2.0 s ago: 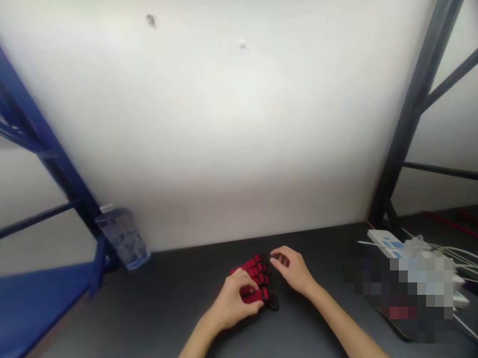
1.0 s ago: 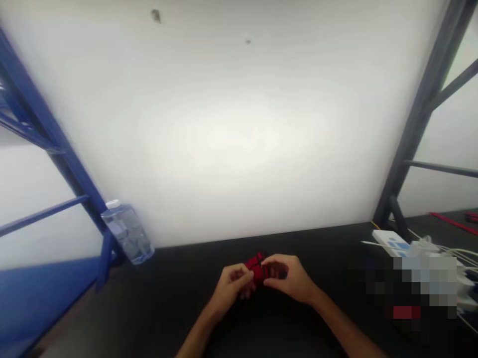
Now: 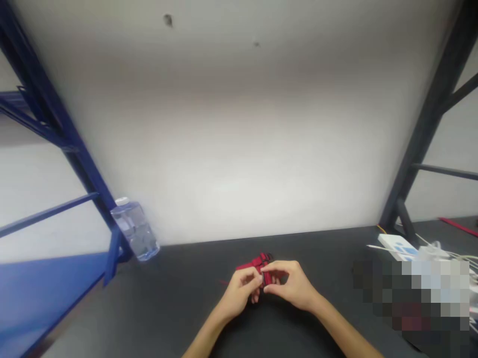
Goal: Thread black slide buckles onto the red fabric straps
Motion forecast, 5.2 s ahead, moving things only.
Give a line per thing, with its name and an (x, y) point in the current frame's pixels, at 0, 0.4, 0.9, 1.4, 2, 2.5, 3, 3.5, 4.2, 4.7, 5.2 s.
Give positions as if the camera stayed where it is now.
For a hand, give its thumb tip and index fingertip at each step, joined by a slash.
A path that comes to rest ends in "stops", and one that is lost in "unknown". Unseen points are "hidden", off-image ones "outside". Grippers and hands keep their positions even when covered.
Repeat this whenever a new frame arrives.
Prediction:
red fabric strap: (264, 278) (265, 279) (263, 273) (263, 275) (260, 273) (263, 273) (263, 272) (263, 273) (264, 272) (261, 273) (241, 269)
black slide buckle: (267, 278) hidden hidden hidden hidden hidden hidden hidden (257, 278) (253, 275) (241, 266)
left hand: (264, 276)/(261, 289) (266, 279)/(264, 291) (262, 275)/(260, 283) (266, 282)/(256, 281) (262, 276)/(265, 279) (262, 274)/(264, 282) (262, 275)/(266, 282) (263, 275)/(267, 284) (260, 280)/(263, 281) (254, 278)/(254, 282) (241, 267)/(242, 274)
right hand: (265, 290)/(262, 274) (266, 291)/(262, 274) (266, 275)/(262, 265) (264, 280)/(261, 272) (267, 274)/(258, 268) (269, 273)/(264, 272) (269, 272)/(265, 274) (266, 272)/(268, 274) (280, 255)/(274, 265) (270, 267)/(272, 262) (288, 257)/(284, 256)

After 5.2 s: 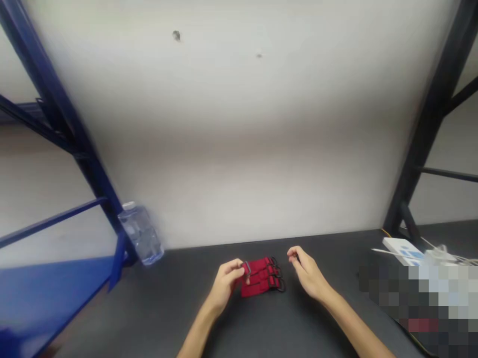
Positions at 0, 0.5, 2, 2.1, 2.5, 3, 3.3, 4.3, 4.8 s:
red fabric strap: (247, 272) (250, 273) (264, 280) (263, 286) (260, 311) (262, 314) (262, 317) (268, 315) (268, 315)
red fabric strap: (255, 288) (255, 288) (255, 288) (255, 288) (255, 288) (255, 288) (255, 288) (263, 293) (264, 280)
black plastic loop buckle: (291, 259) (293, 262) (299, 267) stops
black slide buckle: (246, 270) (247, 270) (255, 278) (243, 261) hidden hidden hidden (231, 269) (231, 269)
left hand: (247, 270)/(247, 277) (248, 271)/(247, 278) (258, 276)/(259, 271) (243, 262)/(245, 257) (231, 271)/(231, 263) (231, 272)/(232, 263) (233, 269)/(234, 262) (264, 299)/(266, 293) (259, 276)/(255, 286)
right hand: (293, 260)/(289, 259) (299, 268)/(290, 263) (268, 278)/(275, 286) unknown

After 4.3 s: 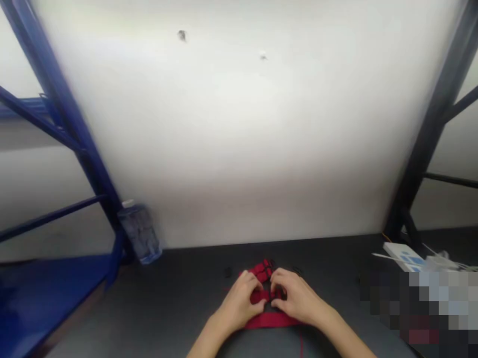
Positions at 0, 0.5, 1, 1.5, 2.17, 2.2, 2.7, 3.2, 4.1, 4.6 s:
red fabric strap: (261, 295) (263, 282) (264, 279) (268, 281) (270, 283) (270, 282) (271, 280) stops
black slide buckle: (270, 294) (272, 280) (272, 280) (272, 281) hidden hidden hidden hidden hidden hidden
left hand: (263, 302)/(265, 296) (258, 278)/(254, 289) (262, 277)/(260, 292) (265, 281)/(264, 294) (267, 281)/(265, 296) (268, 282)/(265, 297) (267, 282)/(265, 296) (268, 287)/(261, 284) (265, 283)/(268, 289) (266, 285)/(268, 294)
right hand: (276, 304)/(275, 297) (277, 289)/(270, 275) (276, 288)/(267, 273) (275, 292)/(265, 277) (274, 292)/(266, 279) (274, 292)/(266, 279) (272, 286)/(267, 276) (271, 283)/(269, 277) (268, 286)/(267, 290) (272, 281)/(270, 285)

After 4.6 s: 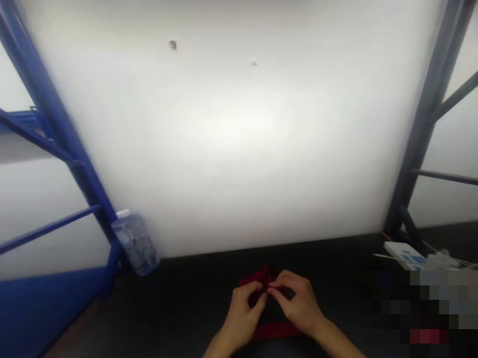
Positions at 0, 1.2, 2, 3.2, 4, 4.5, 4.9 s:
red fabric strap: (269, 287) (270, 294) (267, 290) (262, 286) (254, 286) stops
black slide buckle: hidden hidden (258, 294) (249, 289) stops
left hand: (267, 293)/(269, 303) (269, 300)/(274, 303) (259, 298)/(264, 299) (247, 292)/(252, 294) (242, 287)/(248, 286) (243, 289)/(249, 292) (244, 290)/(251, 292)
right hand: (273, 289)/(271, 294) (272, 288)/(273, 292) (273, 284)/(268, 278) (277, 278)/(273, 276) (297, 271)/(298, 263) (295, 292)/(295, 278) (296, 287)/(297, 274)

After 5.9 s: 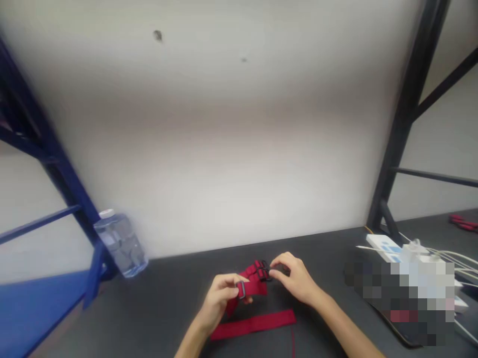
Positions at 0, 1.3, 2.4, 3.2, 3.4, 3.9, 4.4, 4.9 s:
red fabric strap: (250, 288) (247, 295) (248, 305) (254, 320) (255, 319) (257, 324) (259, 325) (254, 329)
black slide buckle: (242, 290) (207, 262) hidden hidden (212, 279) stops
left hand: (240, 294)/(245, 293) (208, 258)/(209, 258) (239, 288)/(241, 280) (240, 322)/(242, 322) (241, 321)/(243, 322) (242, 324)/(243, 323) (247, 318)/(242, 323) (239, 286)/(239, 291)
right hand: (272, 272)/(272, 269) (257, 288)/(267, 295) (257, 299)/(264, 304) (272, 319)/(273, 315) (273, 317)/(274, 313) (277, 321)/(279, 314) (276, 311)/(281, 309) (272, 283)/(262, 276)

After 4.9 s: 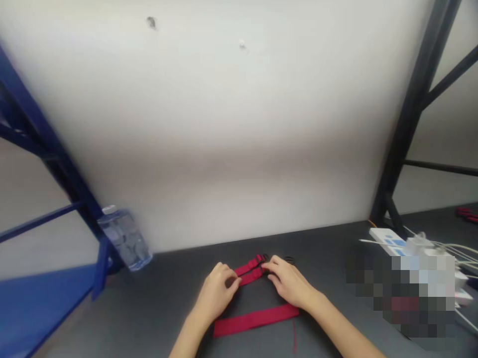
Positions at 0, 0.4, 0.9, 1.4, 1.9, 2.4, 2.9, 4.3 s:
red fabric strap: (250, 277) (253, 284) (255, 276) (255, 279) (257, 282) (257, 284) (259, 281) (257, 275)
left hand: (239, 278)/(240, 283) (244, 288)/(242, 289) (249, 275)/(249, 292) (252, 276)/(251, 293) (253, 279)/(252, 293) (254, 283)/(252, 295) (257, 281)/(255, 289) (253, 279)/(258, 277)
right hand: (273, 276)/(262, 269) (269, 288)/(269, 282) (267, 281)/(259, 270) (266, 284)/(253, 273) (263, 289)/(251, 278) (261, 292)/(251, 281) (260, 286)/(253, 277) (260, 275)/(260, 276)

